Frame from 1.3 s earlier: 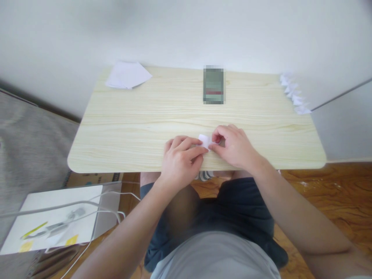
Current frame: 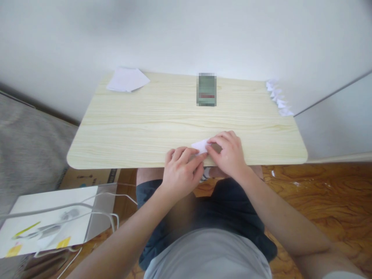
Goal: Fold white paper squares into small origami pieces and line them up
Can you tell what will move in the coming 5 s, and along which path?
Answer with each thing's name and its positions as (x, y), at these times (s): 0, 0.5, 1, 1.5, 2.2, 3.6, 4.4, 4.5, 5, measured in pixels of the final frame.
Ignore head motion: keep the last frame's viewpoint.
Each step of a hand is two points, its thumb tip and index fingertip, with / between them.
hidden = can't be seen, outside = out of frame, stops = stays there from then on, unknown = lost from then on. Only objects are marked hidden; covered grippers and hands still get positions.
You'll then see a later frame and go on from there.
folded white origami paper: (201, 146) (204, 148) (204, 150) (204, 148) (204, 148) (201, 154) (201, 161) stops
left hand: (201, 164)/(208, 155) (198, 167)/(206, 157) (198, 164)/(206, 155) (201, 154)/(199, 154) (198, 152)/(198, 153) (199, 167)/(206, 163) (198, 166)/(199, 163) stops
right hand: (210, 145)/(208, 145) (210, 154)/(209, 148) (210, 153)/(209, 152) (210, 154)/(207, 154) (207, 154)/(207, 153) (208, 150)/(206, 148) (208, 166)/(203, 161) (209, 168)/(204, 162) (209, 167)/(206, 163)

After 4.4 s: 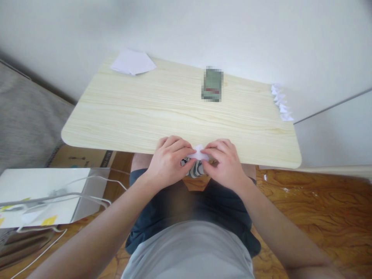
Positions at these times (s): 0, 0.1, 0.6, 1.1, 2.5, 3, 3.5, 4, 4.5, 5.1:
folded white origami paper: (199, 153) (199, 154) (199, 153) (200, 153) (198, 154) (202, 157) (205, 151) (204, 149) (203, 147) (206, 146)
left hand: (195, 158)/(196, 155) (195, 159)/(196, 156) (196, 158)/(196, 155) (195, 153)/(196, 152) (192, 163)/(198, 157) (196, 158)/(198, 157) (201, 148)/(201, 148) (200, 149)/(200, 147) (203, 146)/(199, 143) (204, 145)/(201, 145)
right hand: (205, 159)/(200, 153) (205, 161)/(201, 155) (205, 160)/(203, 156) (204, 154)/(205, 154) (207, 162)/(201, 157) (209, 157)/(207, 156) (212, 148)/(209, 147) (211, 148)/(208, 145) (209, 147)/(210, 141) (212, 143)/(213, 142)

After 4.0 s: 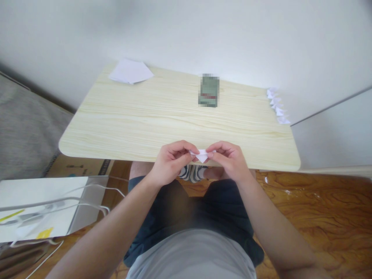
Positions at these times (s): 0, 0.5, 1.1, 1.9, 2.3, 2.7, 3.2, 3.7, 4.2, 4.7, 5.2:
folded white origami paper: (202, 156) (202, 154) (204, 153) (204, 152) (204, 152) (205, 152) (205, 151) (205, 152) (204, 151) (203, 155) (204, 147)
left hand: (198, 156)/(198, 154) (201, 153)/(198, 150) (202, 152)/(199, 152) (202, 153)/(200, 154) (203, 154)/(200, 155) (202, 153)/(201, 154) (203, 155)/(204, 152) (202, 153)/(202, 155) (199, 151)/(198, 154) (201, 152)/(197, 156) (203, 138)/(199, 144)
right hand: (209, 155)/(207, 152) (207, 154)/(209, 148) (211, 150)/(211, 148) (210, 150)/(213, 148) (208, 149)/(208, 150) (206, 154)/(206, 153) (209, 151)/(209, 152) (209, 150)/(208, 152) (214, 148)/(206, 147) (206, 154)/(206, 155) (209, 148)/(208, 148)

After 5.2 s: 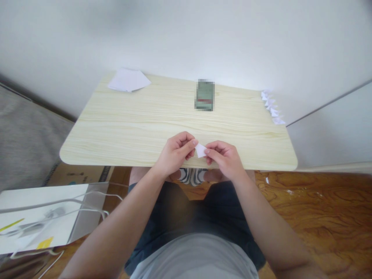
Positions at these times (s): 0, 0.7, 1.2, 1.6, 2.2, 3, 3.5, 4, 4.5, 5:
folded white origami paper: (201, 150) (202, 153) (202, 156) (201, 156) (213, 151) (212, 153) (210, 152) (205, 150) (201, 153) (205, 146)
left hand: (199, 142)/(196, 147) (200, 148)/(200, 150) (199, 152)/(200, 153) (202, 152)/(202, 153) (210, 154)/(211, 147) (207, 153)/(209, 148) (206, 147)/(207, 147) (202, 144)/(201, 146) (198, 148)/(199, 150) (205, 150)/(202, 142)
right hand: (205, 151)/(205, 151) (206, 152)/(203, 156) (207, 157)/(204, 158) (204, 159)/(203, 156) (211, 151)/(208, 150) (206, 152)/(208, 156) (207, 151)/(209, 152) (206, 149)/(205, 149) (204, 153)/(205, 147) (207, 145)/(210, 147)

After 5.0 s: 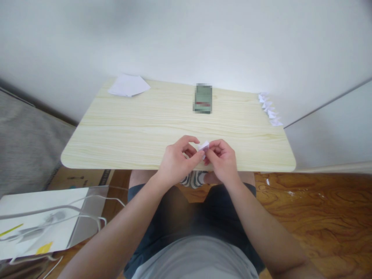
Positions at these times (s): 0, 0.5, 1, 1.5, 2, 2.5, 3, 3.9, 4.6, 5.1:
folded white origami paper: (203, 148) (201, 150) (204, 152) (202, 153) (204, 153) (205, 154) (205, 153) (204, 154) stops
left hand: (203, 152)/(200, 144) (198, 151)/(200, 149) (201, 151)/(202, 149) (200, 152)/(202, 149) (199, 156)/(203, 157) (199, 156)/(204, 158) (199, 157)/(204, 161) (202, 156)/(200, 158) stops
right hand: (205, 148)/(208, 149) (205, 150)/(206, 148) (209, 150)/(208, 150) (207, 153)/(207, 152) (204, 157)/(205, 152) (202, 158)/(205, 152) (202, 157)/(208, 153) (205, 155)/(204, 153) (205, 157)/(205, 155) (205, 155)/(206, 156)

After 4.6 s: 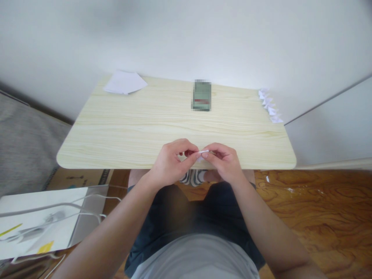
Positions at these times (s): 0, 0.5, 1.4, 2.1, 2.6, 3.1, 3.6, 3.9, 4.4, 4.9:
folded white origami paper: (202, 154) (202, 155) (201, 155) (199, 154) (200, 152) (200, 152) (201, 150) (202, 151) (200, 147) (198, 145)
left hand: (200, 154)/(199, 156) (200, 155)/(200, 157) (199, 154)/(200, 156) (195, 152)/(195, 154) (196, 150)/(197, 151) (196, 151)/(197, 152) (196, 152)/(195, 149) (197, 153)/(196, 148) (196, 151)/(193, 147) (195, 151)/(192, 148)

